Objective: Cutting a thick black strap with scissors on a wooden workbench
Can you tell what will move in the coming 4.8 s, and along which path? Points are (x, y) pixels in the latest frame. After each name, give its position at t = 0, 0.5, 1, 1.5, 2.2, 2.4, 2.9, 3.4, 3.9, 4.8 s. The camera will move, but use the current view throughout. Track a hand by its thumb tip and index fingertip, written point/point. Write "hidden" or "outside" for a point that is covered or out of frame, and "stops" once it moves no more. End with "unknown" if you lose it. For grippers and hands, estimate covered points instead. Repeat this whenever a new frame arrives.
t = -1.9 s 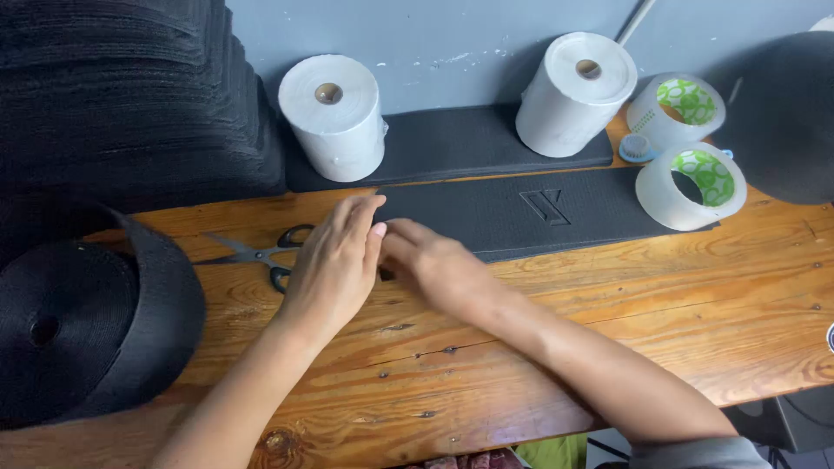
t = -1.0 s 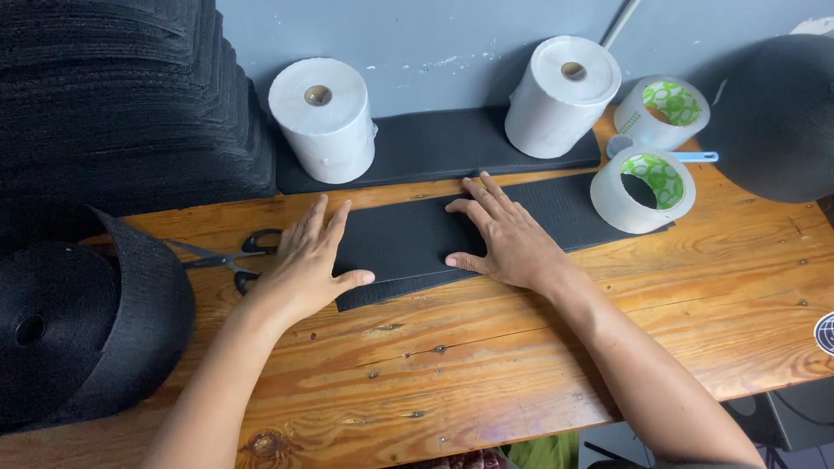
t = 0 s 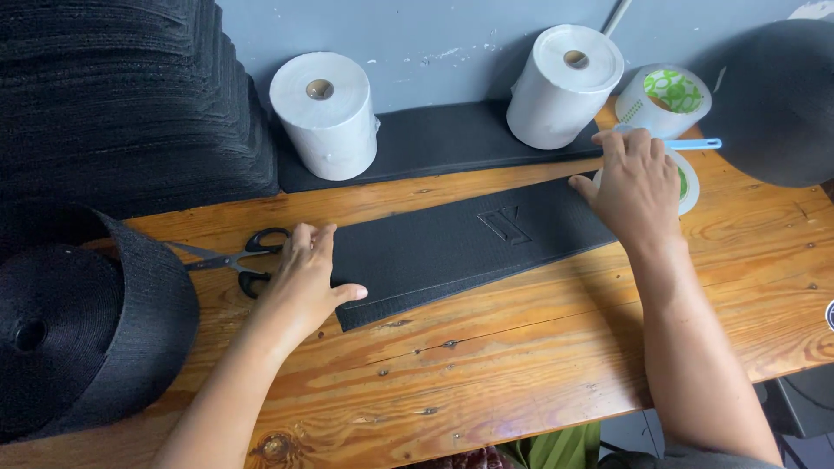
layered black strap with logo cutout: (503, 234) (496, 235) (507, 255) (508, 272) (498, 289) (499, 290) (500, 290) (507, 231) (485, 235) (461, 205)
clear tape roll with green core: (658, 182) (643, 152) (696, 86) stops
left hand: (359, 293)/(331, 229) (354, 299)/(324, 227) (352, 297)/(324, 228) (345, 294)/(324, 218) (328, 280)/(314, 220) (327, 281)/(312, 223) (327, 280)/(314, 222) (333, 251)/(318, 238) (321, 256)/(300, 241) (287, 245)/(268, 232)
right hand: (578, 187)/(602, 142) (619, 165)/(634, 116) (652, 121)/(657, 92) (486, 281)/(499, 232) (495, 287)/(474, 235) (497, 288)/(476, 238) (478, 277)/(468, 230) (490, 224)/(484, 192) (488, 234)/(492, 225) (646, 180)/(646, 161)

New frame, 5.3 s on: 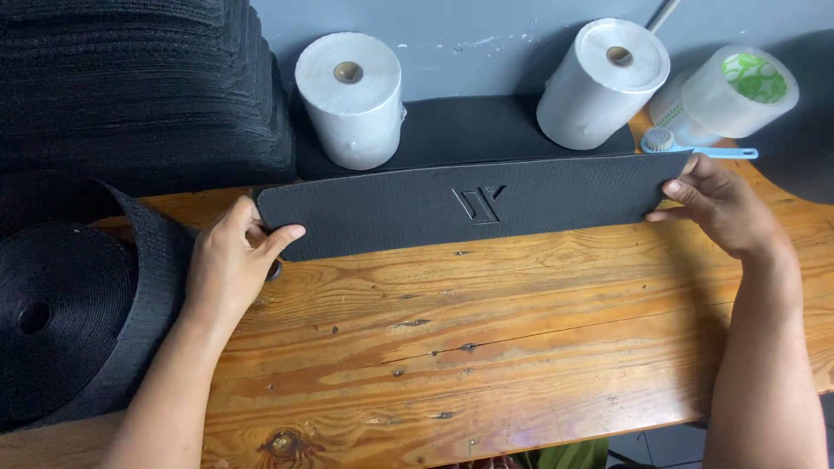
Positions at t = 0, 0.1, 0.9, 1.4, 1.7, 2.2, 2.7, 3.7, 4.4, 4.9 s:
layered black strap with logo cutout: (480, 203) (482, 200) (490, 196) (488, 197) (486, 196) (473, 189) (469, 187) (474, 198) stops
left hand: (300, 232)/(263, 233) (299, 231)/(273, 230) (286, 227)/(269, 252) (288, 225)/(274, 250) (287, 222)/(274, 248) (273, 213)/(266, 231) (272, 211)/(269, 228) (277, 213)/(266, 233) stops
right hand: (667, 187)/(672, 189) (670, 187)/(673, 183) (673, 181)/(680, 178) (673, 179)/(683, 181) (674, 180)/(680, 183) (661, 174)/(672, 180) (661, 179)/(676, 180) (654, 191)/(662, 191) (660, 188)/(663, 189) (656, 190)/(649, 182)

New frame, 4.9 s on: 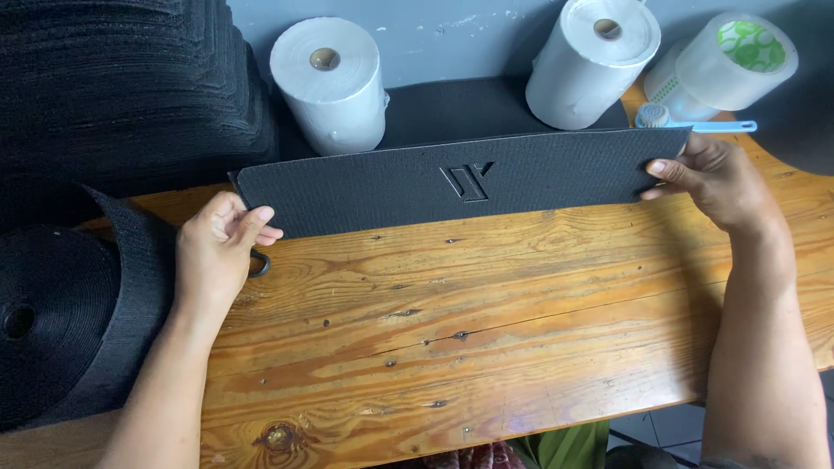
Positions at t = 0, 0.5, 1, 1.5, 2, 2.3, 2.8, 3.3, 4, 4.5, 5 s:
layered black strap with logo cutout: (468, 181) (487, 180) (488, 181) (486, 183) (481, 187) (483, 189) (486, 183) (482, 183) (511, 222) (485, 263) (406, 339)
left hand: (267, 208)/(253, 230) (287, 216)/(275, 234) (285, 218)/(275, 232) (276, 211)/(262, 230) (281, 222)/(260, 244) (286, 226)/(258, 247) (281, 218)/(260, 238) (282, 220)/(261, 244) (329, 291)/(311, 300) (306, 264)/(309, 260) (466, 225)/(451, 208)
right hand: (651, 169)/(644, 161) (669, 163)/(678, 168) (668, 164)/(672, 163) (668, 168)/(666, 147) (667, 167)/(679, 172) (670, 168)/(686, 175) (673, 164)/(698, 174) (669, 164)/(689, 178) (684, 165)/(699, 179) (641, 178)/(647, 189) (537, 214)/(548, 222)

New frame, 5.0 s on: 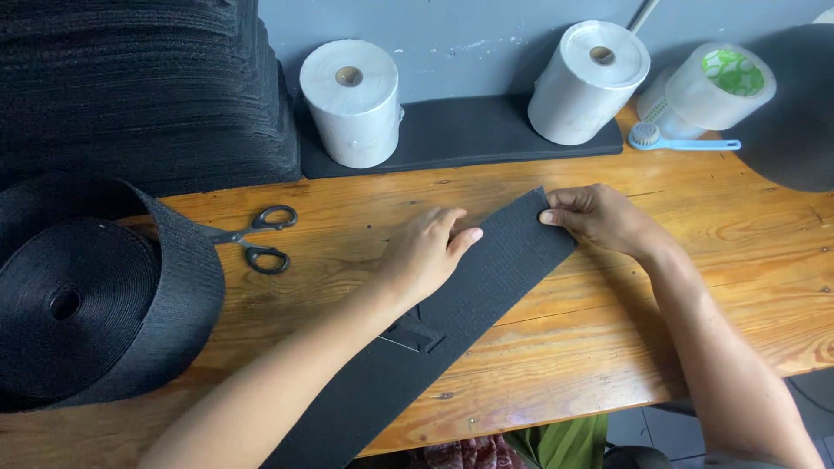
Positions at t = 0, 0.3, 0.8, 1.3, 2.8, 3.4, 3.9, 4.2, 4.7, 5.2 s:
layered black strap with logo cutout: (417, 334) (415, 333) (423, 332) (421, 334) (412, 311) (366, 328) (323, 355) (327, 367) (315, 382) (308, 380)
black-handled scissors: (236, 236) (236, 236) (236, 236) (267, 221) (570, 182) (570, 182) (570, 182) (570, 182) (538, 178) (368, 206)
left hand: (476, 226)/(461, 211) (480, 236)/(459, 245) (483, 233)/(462, 246) (490, 237)/(465, 249) (446, 251)/(440, 211) (441, 235)/(426, 216) (425, 224)/(402, 240) (422, 228)/(400, 248) (410, 245)/(383, 265) (403, 240)/(372, 266)
right hand: (540, 219)/(549, 227) (537, 216)/(534, 218) (279, 247)/(280, 220) (292, 242)/(304, 207) (536, 202)/(535, 213) (493, 215)/(492, 231) (458, 224)/(471, 247) (457, 220)/(450, 231) (558, 210)/(561, 185) (402, 210)/(390, 180)

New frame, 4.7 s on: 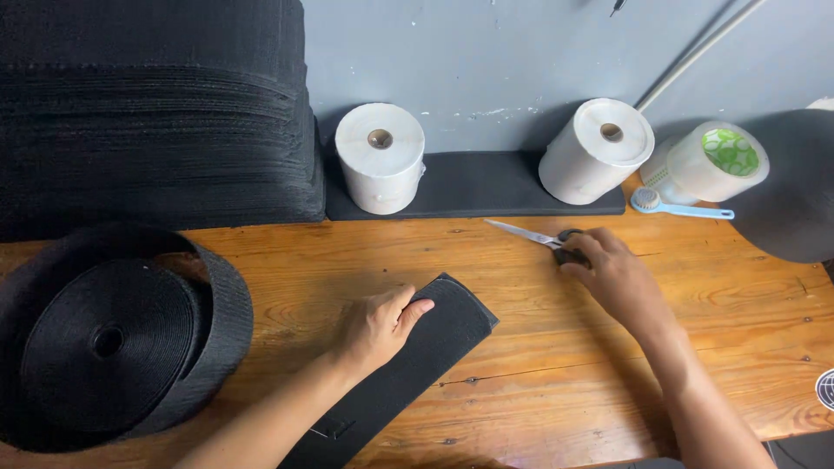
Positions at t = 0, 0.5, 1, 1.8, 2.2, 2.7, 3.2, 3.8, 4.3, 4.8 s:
layered black strap with logo cutout: (335, 430) (331, 432) (331, 430) (341, 411) (342, 409) (344, 406) (342, 409) (345, 405) (344, 406) (340, 394)
black-handled scissors: (549, 241) (391, 261) (559, 253) (531, 259) (533, 252) (533, 252) (533, 252) (528, 243) (532, 249) (492, 266)
left hand: (429, 302)/(402, 317) (424, 302)/(394, 322) (429, 302)/(401, 319) (423, 275)/(400, 298) (424, 277)/(399, 296) (435, 281)/(401, 298) (429, 281)/(403, 296) (424, 281)/(398, 294) (419, 284)/(402, 287) (406, 270)/(387, 269)
right hand: (565, 269)/(568, 246) (420, 262)/(411, 233) (575, 277)/(570, 267) (556, 276)/(562, 259) (488, 291)/(480, 288) (481, 295)/(482, 316) (484, 302)/(485, 304) (553, 278)/(557, 244) (547, 278)/(542, 265) (500, 303)/(503, 292)

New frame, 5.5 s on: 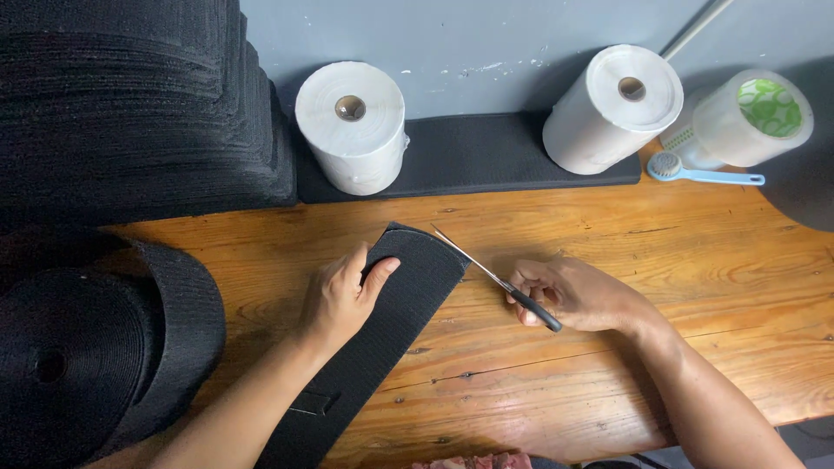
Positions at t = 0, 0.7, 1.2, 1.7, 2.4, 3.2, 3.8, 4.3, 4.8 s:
right hand: (511, 322)/(512, 304) (505, 319)/(514, 304) (505, 320)/(513, 303) (509, 315)/(518, 301) (512, 314)/(524, 296) (506, 321)/(521, 288) stops

